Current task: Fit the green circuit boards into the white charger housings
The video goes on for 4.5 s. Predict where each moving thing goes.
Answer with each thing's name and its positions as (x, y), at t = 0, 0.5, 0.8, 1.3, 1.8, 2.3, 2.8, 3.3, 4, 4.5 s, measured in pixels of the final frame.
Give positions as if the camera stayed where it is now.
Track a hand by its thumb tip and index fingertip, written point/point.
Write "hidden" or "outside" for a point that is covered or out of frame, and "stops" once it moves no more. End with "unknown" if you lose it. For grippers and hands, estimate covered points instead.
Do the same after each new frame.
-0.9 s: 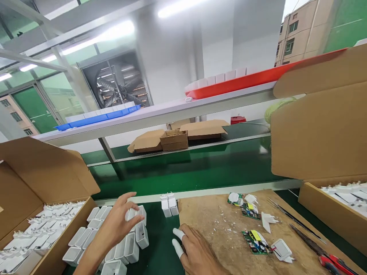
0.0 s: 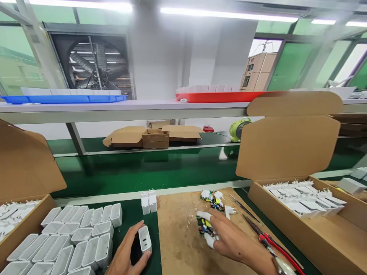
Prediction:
white charger housing: (145, 240) (145, 236) (145, 236) (147, 240) (142, 232) (143, 233) (143, 233) (145, 236) (141, 236) (142, 237)
green circuit board with plug cap: (205, 227) (169, 221) (157, 217) (156, 217) (150, 228) (150, 229) (149, 229) (150, 235) hidden hidden
left hand: (143, 247)/(143, 223) (145, 247)/(141, 220) (144, 252)/(138, 216) (147, 256)/(146, 224) (140, 239)/(142, 217) (141, 240)/(143, 216) (142, 240)/(143, 217) (146, 246)/(145, 222) (132, 233)/(139, 221) (137, 226)/(147, 231)
right hand: (220, 236)/(207, 229) (178, 229)/(171, 221) (163, 224)/(154, 207) (163, 222)/(159, 204) (164, 238)/(152, 215) (165, 239)/(152, 214) (163, 240)/(152, 212) (151, 251)/(149, 216) (152, 241)/(143, 236) (154, 245)/(140, 237)

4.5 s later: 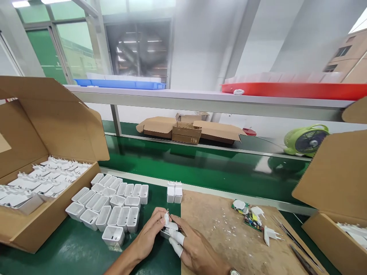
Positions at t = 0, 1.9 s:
left hand: (164, 216)/(172, 224) (154, 218)/(154, 202)

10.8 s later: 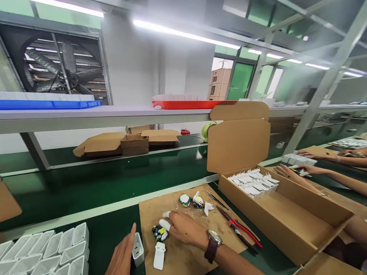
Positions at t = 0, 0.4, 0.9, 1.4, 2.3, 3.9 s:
white charger housing: hidden (128, 241) (131, 231) (126, 225) (129, 233) (129, 234)
green circuit board with plug cap: (161, 232) (157, 230) (155, 217) (149, 221) (136, 227) (135, 228)
right hand: (163, 222)/(167, 226) (160, 234)/(157, 228) (161, 223)/(154, 216) unknown

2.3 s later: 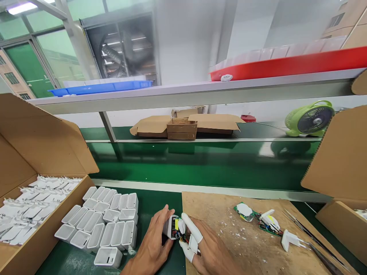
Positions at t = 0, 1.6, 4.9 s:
left hand: (167, 234)/(167, 208) (170, 235)/(166, 208) (169, 226)/(177, 220)
right hand: (198, 245)/(183, 218) (196, 243)/(183, 214) (188, 241)/(173, 234)

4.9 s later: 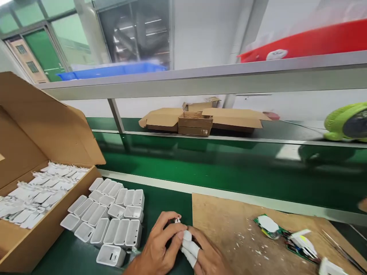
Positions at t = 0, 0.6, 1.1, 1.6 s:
white charger housing: (178, 231) (175, 232) (181, 233) (187, 234)
left hand: (178, 235)/(187, 229) (167, 221)/(176, 225) (194, 263)/(175, 213) (193, 256)/(178, 215)
right hand: (198, 253)/(181, 243) (191, 250)/(177, 236) unknown

